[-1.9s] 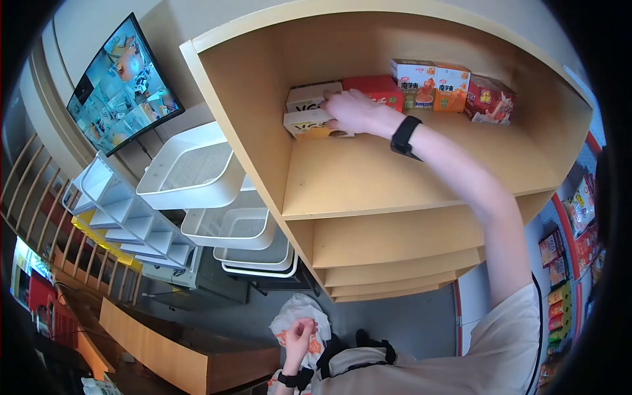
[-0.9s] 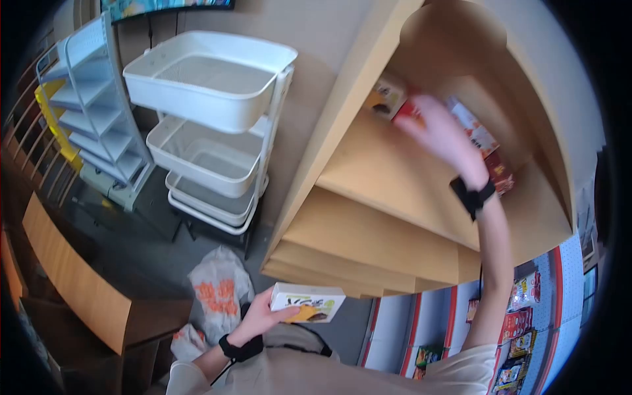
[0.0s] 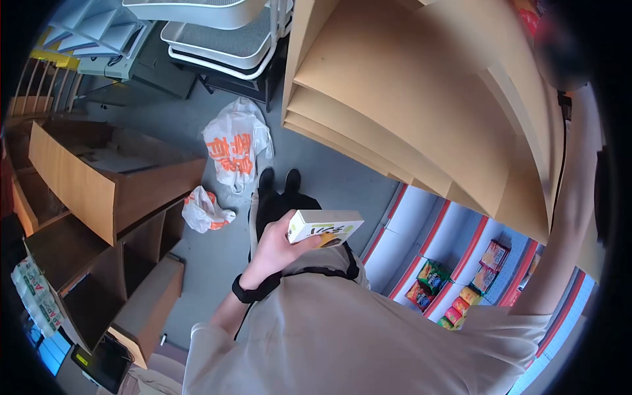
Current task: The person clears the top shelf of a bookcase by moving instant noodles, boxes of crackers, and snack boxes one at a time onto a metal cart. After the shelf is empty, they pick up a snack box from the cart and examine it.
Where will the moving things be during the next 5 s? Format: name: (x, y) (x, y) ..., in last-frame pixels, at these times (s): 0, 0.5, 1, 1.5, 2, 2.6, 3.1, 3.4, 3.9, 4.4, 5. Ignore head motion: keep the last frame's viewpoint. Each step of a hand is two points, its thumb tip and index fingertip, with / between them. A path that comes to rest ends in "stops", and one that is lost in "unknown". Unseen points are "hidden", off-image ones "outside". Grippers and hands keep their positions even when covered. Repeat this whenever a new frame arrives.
white cracker box: (326, 228) (339, 210) hidden hidden hidden hidden hidden hidden hidden hidden hidden
white cracker box: hidden hidden (352, 221) (301, 203) (260, 172) (249, 163) (278, 167) (320, 178) (309, 165) hidden hidden
white cracker box: hidden hidden hidden hidden hidden hidden hidden (472, 217) (369, 192) (335, 216) (330, 210)
left hand: (319, 239)/(312, 221) (317, 200)/(321, 191) (296, 161)/(326, 171) (270, 199)/(277, 152) (233, 180)/(235, 158) (218, 170)/(222, 152) (250, 172)/(246, 142) (288, 168)/(292, 137) (301, 179)/(324, 155) (263, 175)/(306, 166) (298, 207)/(306, 170)

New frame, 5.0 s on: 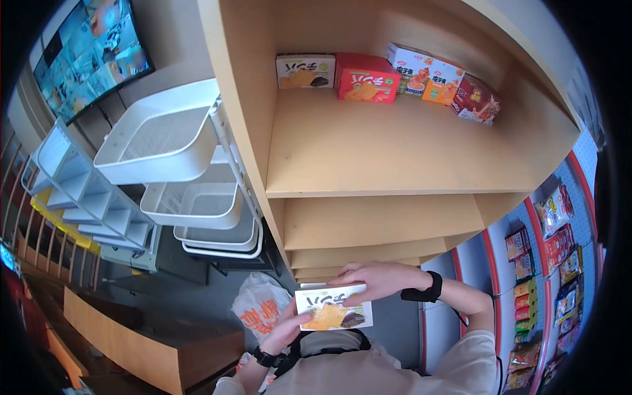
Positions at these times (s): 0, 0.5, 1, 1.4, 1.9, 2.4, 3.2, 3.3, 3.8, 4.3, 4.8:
white cracker box: (332, 307) (309, 305) (276, 313) (271, 313) (311, 293) (298, 281) hidden hidden hidden hidden hidden
white cracker box: (305, 72) (305, 72) (298, 71) (305, 68) (360, 188) (340, 280) (330, 274) (332, 277) (327, 279) (309, 289) (280, 306)
left hand: (311, 313)/(310, 295) (290, 312)/(290, 295) (259, 326)/(264, 316) (252, 329)/(255, 318) (289, 300)/(288, 283) (300, 288)/(306, 276) (289, 275)/(293, 264) (291, 279)/(298, 263) (298, 279)/(306, 276) (282, 292)/(293, 282) (253, 318)/(268, 303)
right hand: (346, 304)/(329, 282) (337, 163)/(324, 147) (313, 76)/(314, 62) (313, 66)/(315, 53) (378, 171)/(372, 155) (355, 267)/(350, 256) (345, 267)/(343, 246) (345, 269)/(347, 250) (343, 270)/(342, 253) (348, 270)/(342, 250) (323, 84)/(332, 71)

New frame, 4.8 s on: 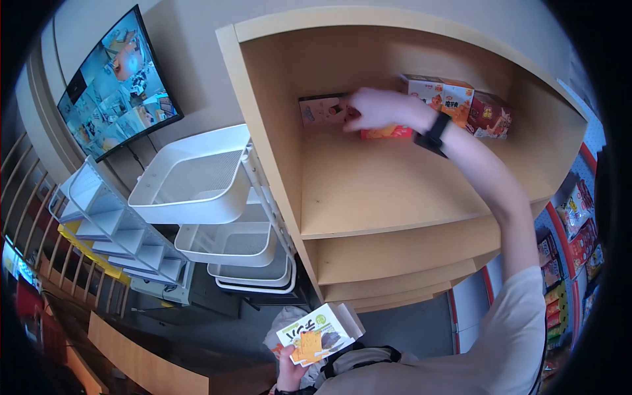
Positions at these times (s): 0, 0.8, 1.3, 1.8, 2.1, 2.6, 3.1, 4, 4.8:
white cracker box: (315, 336) (287, 369) (303, 355) (355, 353) (384, 379) outside outside outside outside
pink snack box: (323, 110) (323, 111) (335, 84) (461, 262) (459, 373) outside outside outside outside
left hand: (289, 347)/(304, 333) (270, 382)/(278, 373) (280, 366)/(290, 351) (327, 353)/(338, 335) (354, 373)/(366, 364) outside outside outside outside
right hand: (345, 129)/(352, 115) (338, 110)/(334, 90) (358, 80)/(357, 67) (486, 265)/(486, 239) (472, 379)/(474, 364) outside outside outside outside

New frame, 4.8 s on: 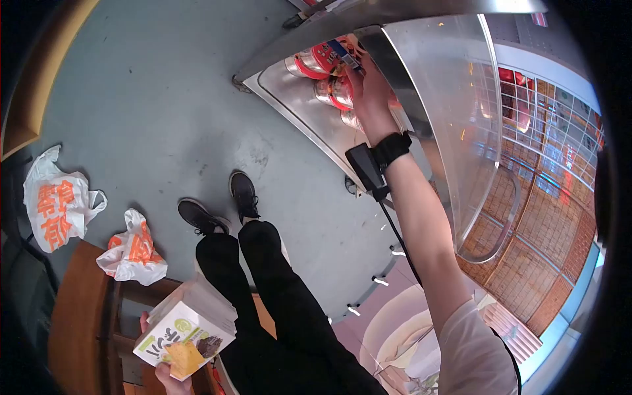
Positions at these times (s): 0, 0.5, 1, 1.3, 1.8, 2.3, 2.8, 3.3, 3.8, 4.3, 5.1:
white cracker box: hidden hidden hidden hidden (250, 341) (222, 335) (210, 342) (214, 343) (234, 345) (235, 332) (369, 77)
white cracker box: (184, 342) (198, 338) (214, 332) (254, 331) (266, 270) (369, 95) (347, 52) (352, 54) stops
pink snack box: (345, 53) (334, 53) hidden hidden hidden hidden hidden (329, 52) stops
left hand: (157, 363)/(147, 327) (167, 355)/(160, 311) (193, 360)/(170, 318) (222, 360)/(194, 309) (225, 355)/(194, 313) (205, 355)/(170, 313) (198, 360)/(166, 320) (205, 357)/(169, 317) (226, 353)/(186, 314) (211, 357)/(173, 322) (204, 338)/(174, 309)
right hand: (368, 61)/(366, 55) (341, 70)/(341, 66) (301, 157)/(293, 141) (296, 323)/(264, 279) (299, 260)/(288, 237) (367, 108)/(358, 101) (340, 68)/(347, 61) (326, 109)/(331, 95) (264, 321)/(241, 284) (259, 306)/(247, 269) (377, 96)/(368, 87)

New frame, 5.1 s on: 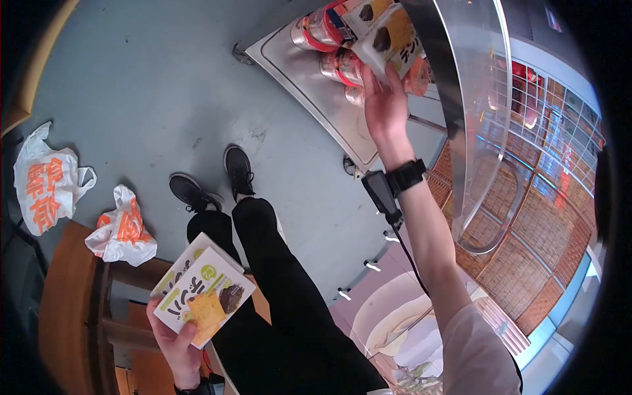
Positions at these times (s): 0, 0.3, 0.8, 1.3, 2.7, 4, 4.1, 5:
white cracker box: (183, 264) (184, 268) (187, 270) (201, 260) (235, 278) hidden hidden hidden
white cracker box: (206, 297) (207, 303) (210, 303) (225, 293) (369, 24) hidden hidden hidden
white cracker box: (389, 42) (377, 19) (376, 17) (369, 21) hidden hidden hidden hidden
left hand: (192, 327)/(159, 293) (193, 330)/(160, 299) (196, 330)/(164, 299) (218, 321)/(183, 284) (208, 301)/(185, 272) (214, 307)/(209, 290) (214, 311)/(209, 296) (211, 348)/(208, 336)
right hand: (392, 67)/(382, 57) (384, 37)/(379, 32) (385, 34)/(380, 32) (249, 272)/(225, 238) (380, 42)/(382, 36) (398, 85)/(392, 78) (398, 82)/(392, 78) (365, 112)/(357, 116)

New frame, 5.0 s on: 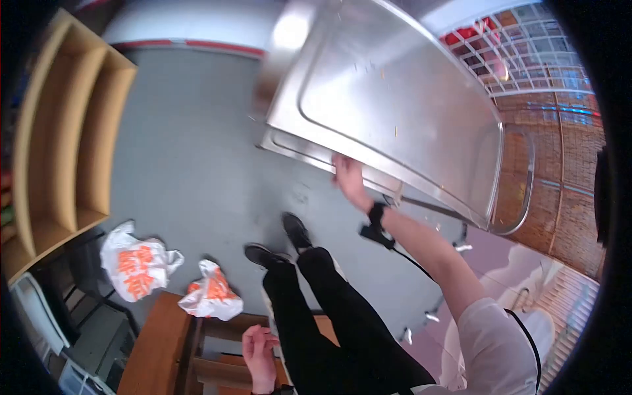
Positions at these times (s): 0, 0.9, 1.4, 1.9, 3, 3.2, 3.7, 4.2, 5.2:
left hand: (258, 334)/(258, 328) outside outside unknown

